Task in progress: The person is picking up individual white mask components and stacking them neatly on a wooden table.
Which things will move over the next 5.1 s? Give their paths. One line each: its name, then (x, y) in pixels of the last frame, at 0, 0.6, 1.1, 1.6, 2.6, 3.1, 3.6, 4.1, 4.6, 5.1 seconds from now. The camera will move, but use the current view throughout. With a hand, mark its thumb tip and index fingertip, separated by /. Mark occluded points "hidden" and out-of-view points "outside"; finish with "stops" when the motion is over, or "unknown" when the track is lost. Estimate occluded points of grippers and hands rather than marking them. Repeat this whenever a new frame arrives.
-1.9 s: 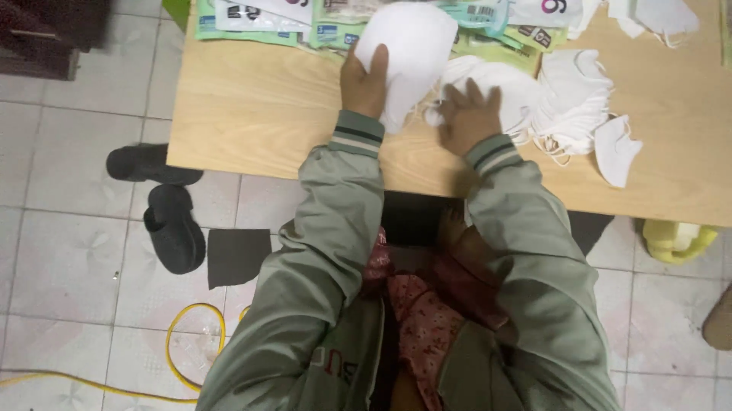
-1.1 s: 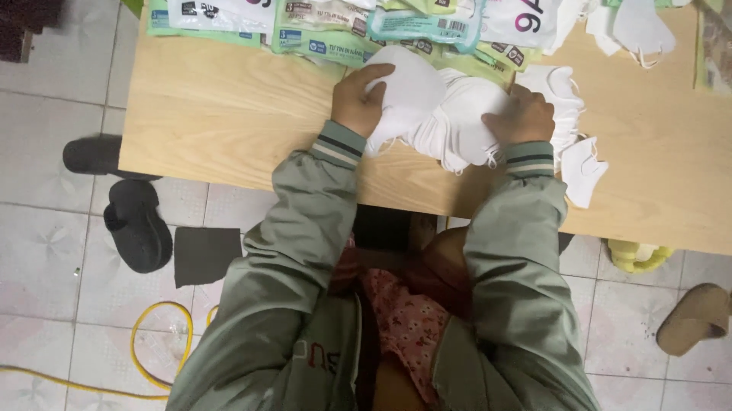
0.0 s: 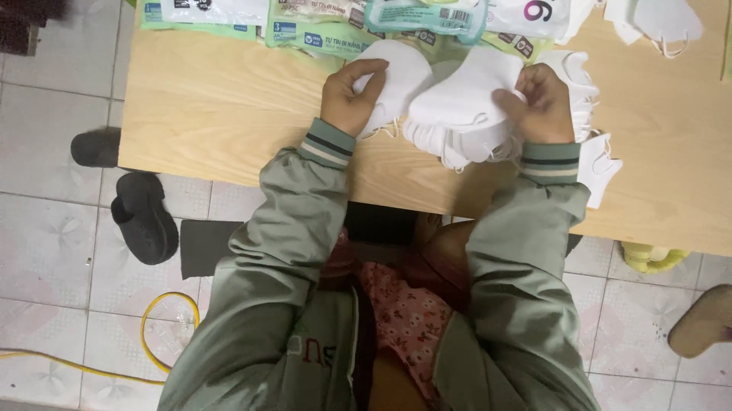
white folded face mask: (469, 91) (406, 99) (396, 92) (396, 92) hidden hidden hidden hidden hidden hidden
white folded face mask: hidden hidden (475, 111) (472, 110) (408, 105) (397, 98) (393, 96) hidden hidden hidden
white folded face mask: hidden hidden hidden hidden hidden (468, 111) (470, 104) (409, 106) (399, 98) (396, 96)
left hand: (380, 74)/(387, 65) (389, 85)/(390, 54) (376, 77)/(385, 62) (376, 77)/(385, 65) (391, 85)/(391, 72) (374, 82)/(377, 46) (376, 75)/(384, 69) (402, 85)/(396, 70) (379, 81)/(381, 47) (375, 79)/(385, 64)
right hand: (498, 92)/(518, 87) (445, 82)/(464, 54) (488, 107)/(505, 81) (485, 107)/(505, 84) (434, 95)/(439, 85) (472, 102)/(496, 66) (511, 79)/(514, 76) (445, 82)/(452, 83) (474, 94)/(502, 58) (498, 91)/(500, 82)

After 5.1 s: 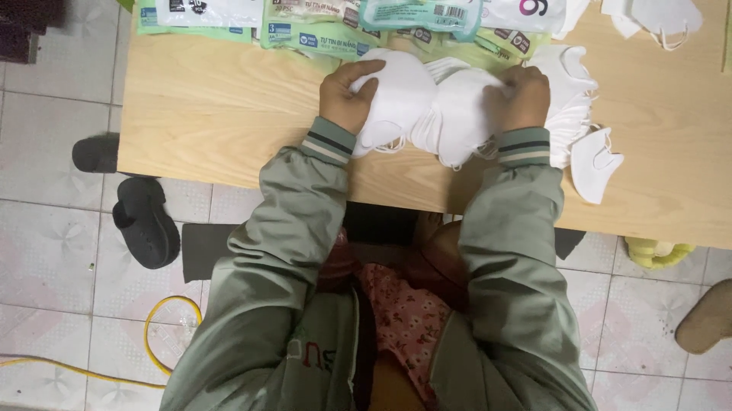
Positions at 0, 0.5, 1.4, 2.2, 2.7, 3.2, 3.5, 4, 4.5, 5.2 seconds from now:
white folded face mask: (469, 111) (434, 103) (397, 99) (396, 97) (388, 96) hidden hidden hidden hidden hidden
white folded face mask: hidden hidden (465, 112) (471, 106) (471, 108) (407, 106) (399, 113) (394, 101) (392, 103) (389, 105)
left hand: (373, 80)/(382, 64) (393, 76)/(390, 67) (376, 82)/(384, 65) (373, 80)/(381, 63) (370, 73)/(375, 60) (395, 78)/(391, 72) (394, 81)/(387, 71) (371, 80)/(378, 50) (371, 80)/(382, 71) (369, 83)/(381, 74)
right hand: (497, 89)/(499, 80) (463, 81)/(464, 76) (467, 98)/(495, 61) (504, 79)/(510, 75) (508, 79)/(511, 68) (438, 76)/(440, 74) (426, 88)/(423, 82) (471, 96)/(492, 64) (470, 103)/(494, 69) (496, 92)/(501, 79)

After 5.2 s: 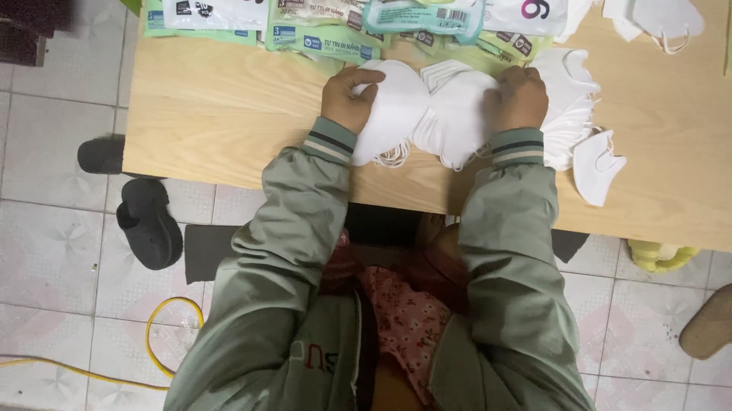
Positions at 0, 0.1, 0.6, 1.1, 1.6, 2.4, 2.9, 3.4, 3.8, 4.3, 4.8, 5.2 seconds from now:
white folded face mask: (464, 113) (467, 113) (415, 106) (394, 109) (391, 110) hidden hidden hidden hidden hidden hidden hidden
white folded face mask: hidden hidden hidden (461, 115) (461, 115) (407, 101) (397, 95) (388, 104) (389, 102) (391, 103) hidden hidden
white folded face mask: hidden hidden hidden hidden hidden hidden (460, 113) (460, 113) (461, 112) (461, 116) (417, 103) (400, 102)
left hand: (371, 86)/(383, 77) (370, 86)/(383, 76) (395, 75)/(394, 77) (383, 80)/(380, 72) (376, 82)/(375, 72) (387, 77)/(393, 69) (371, 69)/(378, 63) (366, 77)/(371, 56) (366, 80)/(381, 66) (366, 78)/(378, 67) (391, 76)/(387, 64) (379, 82)/(383, 55)
right hand: (497, 95)/(502, 82) (500, 88)/(502, 76) (448, 88)/(452, 83) (462, 85)/(477, 80) (477, 105)/(489, 81) (428, 88)/(434, 78) (469, 91)/(489, 68) (489, 94)/(498, 81) (499, 89)/(496, 74) (489, 93)/(494, 87) (453, 84)/(457, 79) (438, 84)/(445, 78)

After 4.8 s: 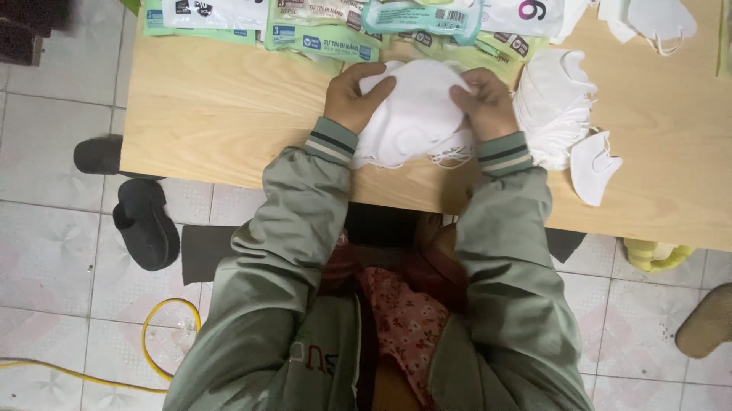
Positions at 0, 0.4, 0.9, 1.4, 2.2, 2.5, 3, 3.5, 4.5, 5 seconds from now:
white folded face mask: (416, 107) (398, 106) (400, 104) (396, 108) hidden hidden hidden hidden hidden hidden
white folded face mask: hidden (455, 115) (455, 115) (476, 106) (399, 107) (400, 107) (395, 107) (396, 108) hidden hidden
white folded face mask: hidden hidden hidden hidden (456, 109) (456, 109) (464, 106) (466, 104) (384, 111) (385, 114)
left hand: (390, 80)/(386, 68) (378, 86)/(382, 59) (379, 82)/(386, 70) (382, 72)/(383, 69) (376, 80)/(380, 59) (376, 81)/(381, 67) (373, 80)/(380, 68) (381, 72)/(383, 70) (378, 83)/(375, 74) (378, 86)/(381, 77)
right hand: (452, 88)/(456, 83) (437, 88)/(443, 82) (488, 111)/(490, 96) (508, 88)/(515, 84) (474, 109)/(489, 80) (472, 110)/(491, 80) (496, 99)/(496, 79) (494, 88)/(486, 84) (477, 89)/(479, 77) (471, 83)/(472, 76)

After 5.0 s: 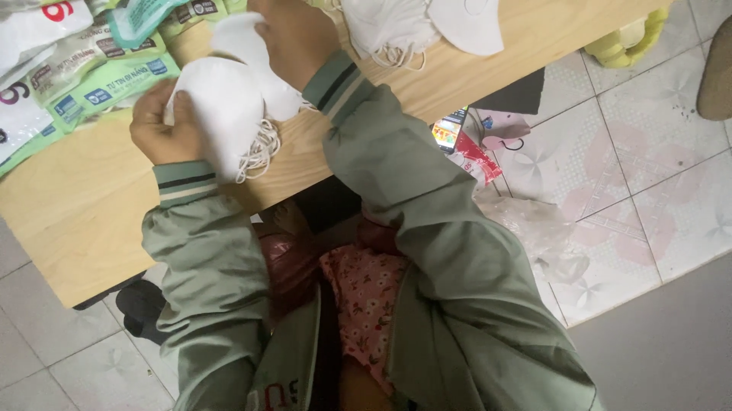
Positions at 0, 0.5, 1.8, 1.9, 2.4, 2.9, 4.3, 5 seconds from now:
white folded face mask: (220, 112) (203, 107) hidden hidden hidden hidden hidden hidden
white folded face mask: (254, 57) hidden (215, 106) (217, 104) hidden hidden hidden hidden
white folded face mask: hidden hidden (283, 50) (281, 49) (240, 83) (210, 99) hidden hidden
white folded face mask: hidden hidden hidden hidden hidden (284, 48) (234, 88) (230, 95)
left hand: (180, 95)/(177, 84) (160, 87)/(154, 74) (161, 94)/(154, 71) (164, 94)/(145, 69) (172, 82)/(175, 72) (173, 89)/(156, 70) stops

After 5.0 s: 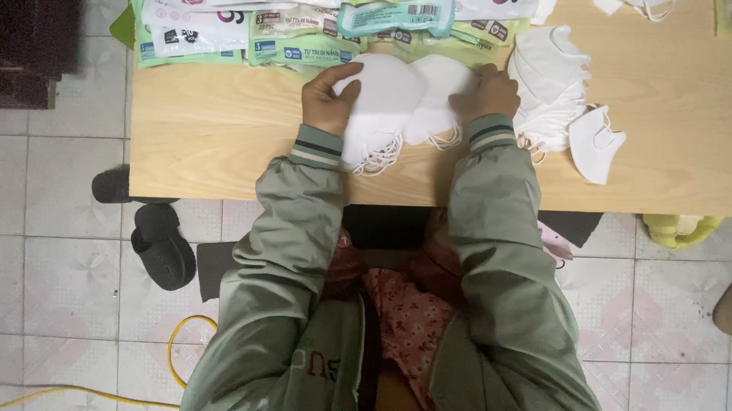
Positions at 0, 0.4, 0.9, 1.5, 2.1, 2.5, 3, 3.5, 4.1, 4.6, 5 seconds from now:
white folded face mask: (440, 96) (445, 92) (397, 102) (382, 103) (374, 109) hidden hidden hidden hidden hidden hidden
white folded face mask: hidden hidden hidden (444, 91) (458, 87) (411, 94) (386, 99) (374, 96) (366, 105) hidden hidden
white folded face mask: hidden hidden hidden hidden hidden hidden hidden (436, 92) (425, 88) (378, 108) (305, 44)
left hand: (358, 81)/(360, 65) (355, 80)/(359, 66) (367, 73)/(366, 67) (356, 72)/(354, 63) (355, 80)/(355, 70) (364, 76)/(364, 64) (364, 76)/(364, 61) (345, 74)/(334, 44) (360, 73)/(364, 62) (358, 83)/(356, 71) (271, 47)/(270, 41)
right hand: (460, 98)/(475, 73) (472, 85)/(482, 73) (421, 90)/(422, 75) (454, 94)/(478, 74) (490, 78)/(496, 73) (437, 84)/(439, 73) (429, 82)/(435, 76) (457, 94)/(463, 92) (449, 84)/(448, 74) (421, 78)/(428, 76) (346, 130)/(351, 105)

